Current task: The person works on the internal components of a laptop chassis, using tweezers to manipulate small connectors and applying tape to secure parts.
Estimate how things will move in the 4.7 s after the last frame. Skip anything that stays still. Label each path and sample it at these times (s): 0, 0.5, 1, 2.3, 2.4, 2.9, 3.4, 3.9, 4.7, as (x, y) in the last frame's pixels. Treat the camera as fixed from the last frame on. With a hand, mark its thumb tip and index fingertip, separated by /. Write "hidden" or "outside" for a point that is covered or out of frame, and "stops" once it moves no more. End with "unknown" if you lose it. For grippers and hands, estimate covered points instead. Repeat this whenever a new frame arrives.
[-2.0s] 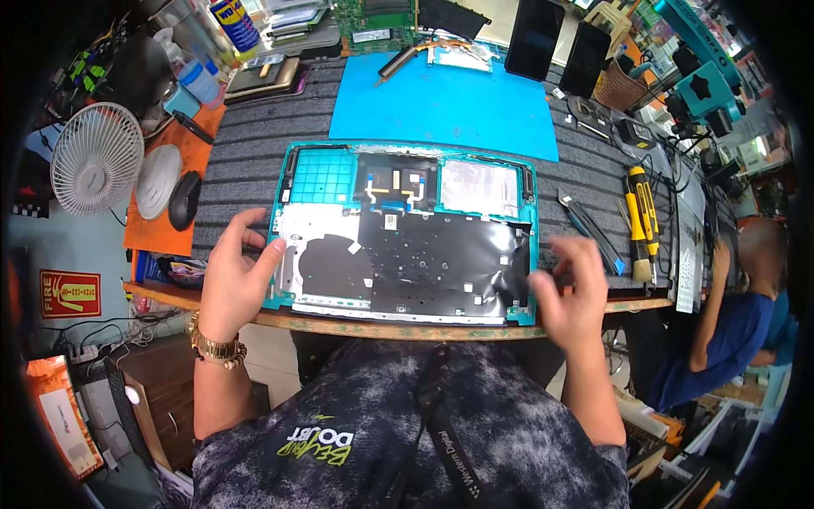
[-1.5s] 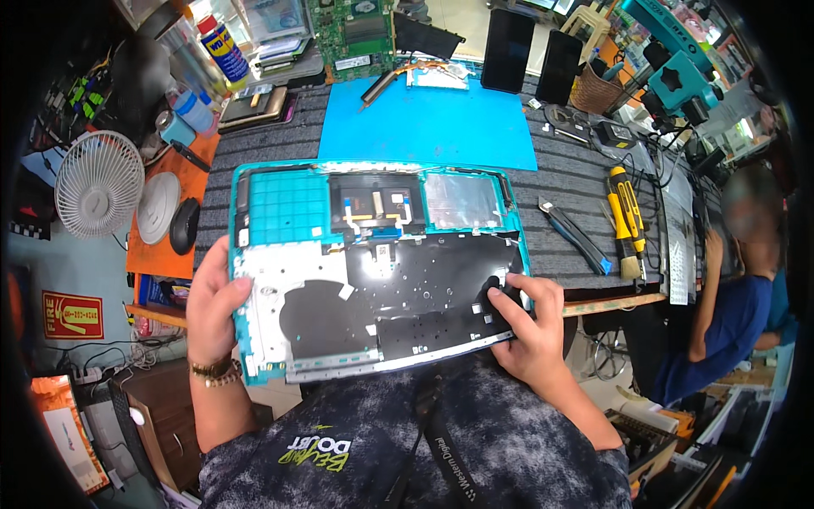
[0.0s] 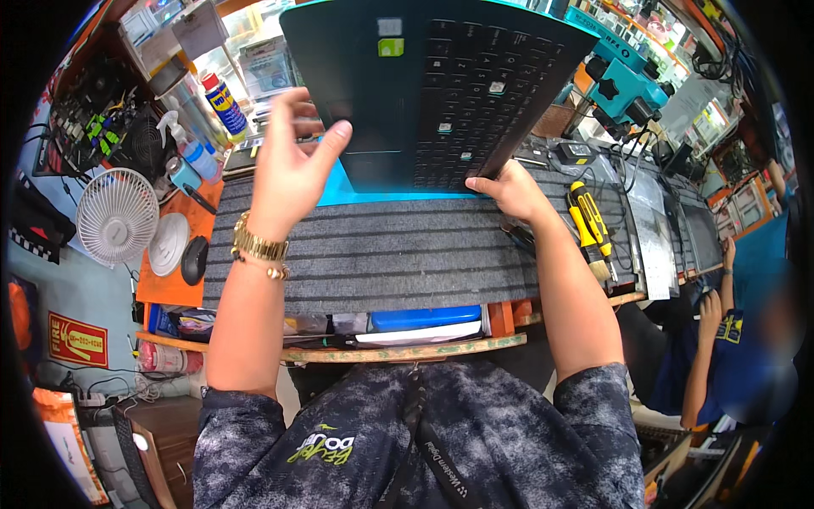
teal laptop chassis with keyboard: (426, 83) (430, 72) (427, 74) (435, 75) (431, 76) (430, 76) (245, 225) (342, 313) (352, 314)
left hand: (347, 124)/(315, 93) (362, 119)/(363, 103) (364, 119)/(364, 106) (365, 119)/(365, 104) (366, 119)/(364, 105) (363, 121)/(363, 106) (257, 179)/(285, 160) (205, 262)/(244, 262) (233, 272)/(254, 268)
right hand: (466, 183)/(460, 172) (466, 175)/(463, 151) (468, 177)/(465, 152) (471, 161)/(469, 136) (470, 162)/(468, 135) (470, 158)/(469, 130) (420, 265)/(395, 225) (410, 369)/(380, 337) (421, 209)/(419, 205)

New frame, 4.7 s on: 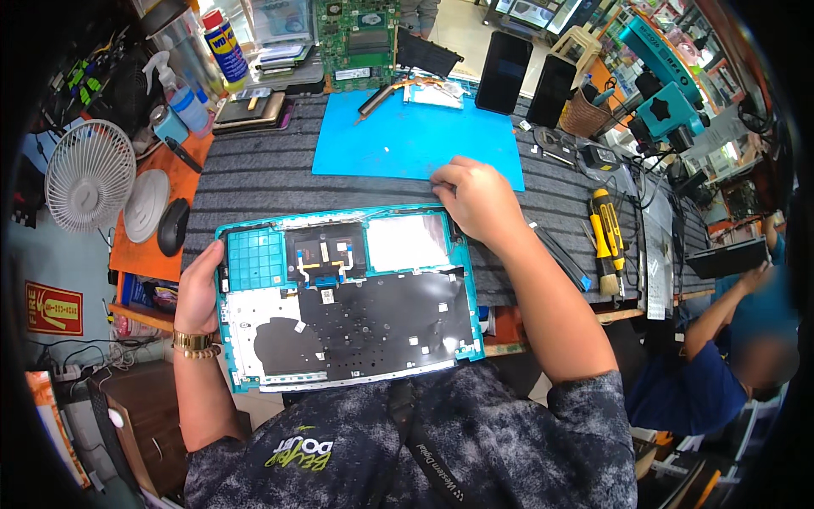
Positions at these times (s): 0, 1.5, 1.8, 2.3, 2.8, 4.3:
teal laptop chassis with keyboard: (346, 295) (351, 297) (351, 298) (352, 297) (353, 296) (393, 279)
left hand: (216, 242)/(240, 237) (219, 244)/(241, 237) (220, 243)/(243, 239) (221, 244)/(243, 237) (221, 243)/(243, 237) (276, 212)/(270, 214)
right hand: (437, 190)/(435, 185) (443, 189)/(438, 185) (443, 187)/(441, 184) (446, 194)/(450, 189) (448, 190)/(449, 188) (546, 255)/(556, 230)

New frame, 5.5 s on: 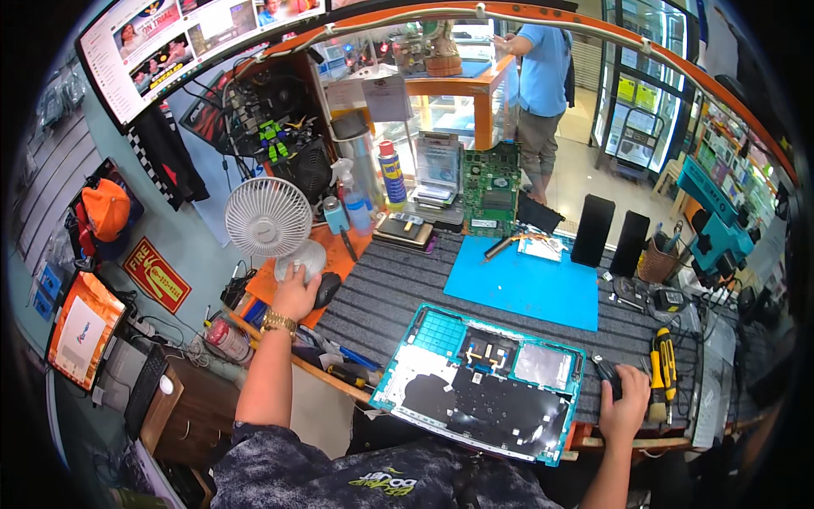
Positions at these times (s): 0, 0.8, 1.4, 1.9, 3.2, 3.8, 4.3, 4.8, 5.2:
black and blue utility knife: (610, 379) (618, 378) (652, 381) (589, 413) (569, 426) (608, 389) (613, 398) stops
left hand: (318, 278)/(302, 267) (394, 349)/(390, 340) (473, 356)/(476, 336) (513, 398)/(525, 387) (513, 407)/(534, 365) (510, 406)/(533, 365) unknown
right hand: (608, 387)/(619, 371) (612, 383)/(626, 365) (646, 380)/(658, 357) (588, 417)/(589, 388) (572, 434)/(563, 409) (596, 394)/(602, 385) (600, 401)/(610, 398) (599, 400)/(606, 395) (598, 400)/(602, 392)

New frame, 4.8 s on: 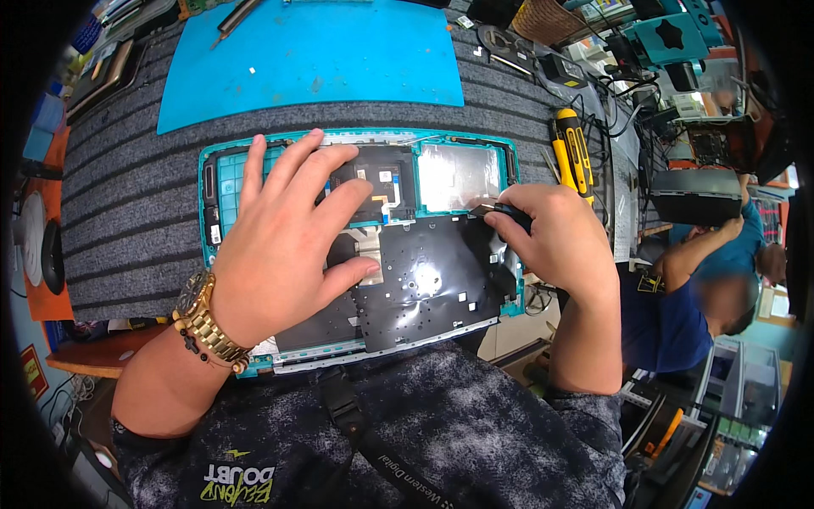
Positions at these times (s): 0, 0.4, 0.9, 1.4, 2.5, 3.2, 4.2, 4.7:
black and blue utility knife: (514, 215) (513, 217) (512, 225) (506, 231) (507, 237) (505, 235) (490, 266) (519, 243)
right hand: (492, 219)/(502, 209) (492, 221)/(494, 205) (497, 230)/(499, 212) (486, 233)/(488, 216) (488, 241)/(493, 212) (485, 233)/(490, 211) (475, 270)/(455, 228) (502, 254)/(496, 217)

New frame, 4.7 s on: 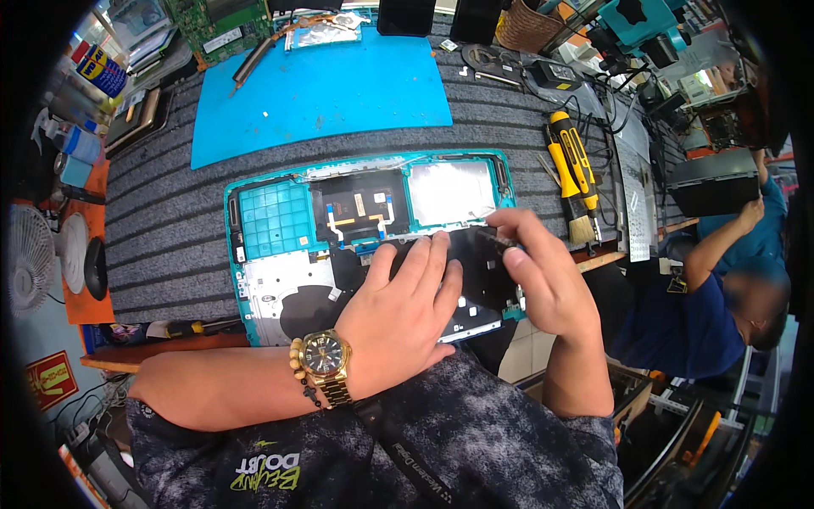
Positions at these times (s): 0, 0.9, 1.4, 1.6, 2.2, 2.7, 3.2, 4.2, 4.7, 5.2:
black and blue utility knife: (516, 247) (501, 226) (501, 220) (502, 218) (502, 220) (515, 212) (520, 203) (515, 222) (519, 198) (515, 210)
right hand: (500, 259)/(492, 224) (482, 253)/(470, 224) (489, 247)/(475, 225) (488, 246)/(474, 226) (483, 247)/(471, 226) (490, 238)/(474, 219) (495, 228)/(474, 212) (487, 239)/(474, 220) (493, 226)/(469, 209) (492, 237)/(472, 215)

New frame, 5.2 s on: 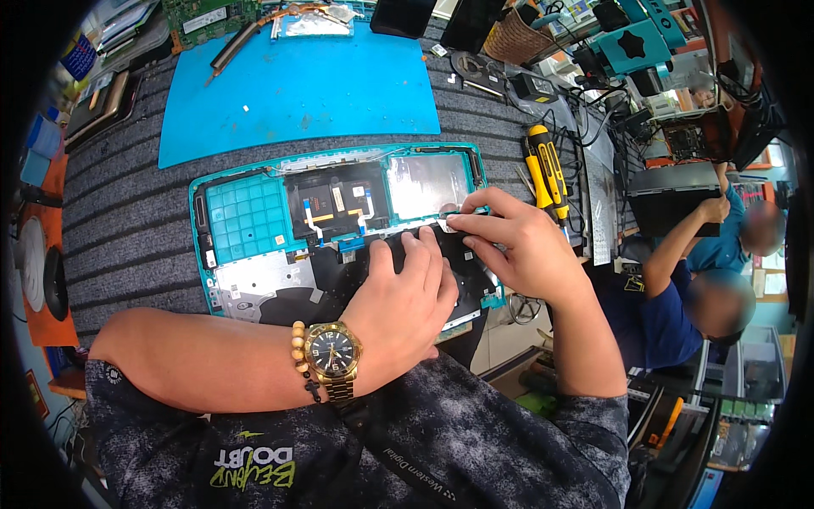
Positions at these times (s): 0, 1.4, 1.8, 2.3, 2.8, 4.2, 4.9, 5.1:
black and blue utility knife: (496, 220) (496, 189) (500, 213) (497, 218) (489, 223) (487, 219) stops
right hand: (472, 245)/(454, 224) (471, 223)/(450, 209) (478, 236)/(459, 218) (473, 237)/(456, 217) (465, 243)/(444, 222) (462, 241)/(442, 221) (454, 240)/(439, 222) (453, 240)/(441, 224)

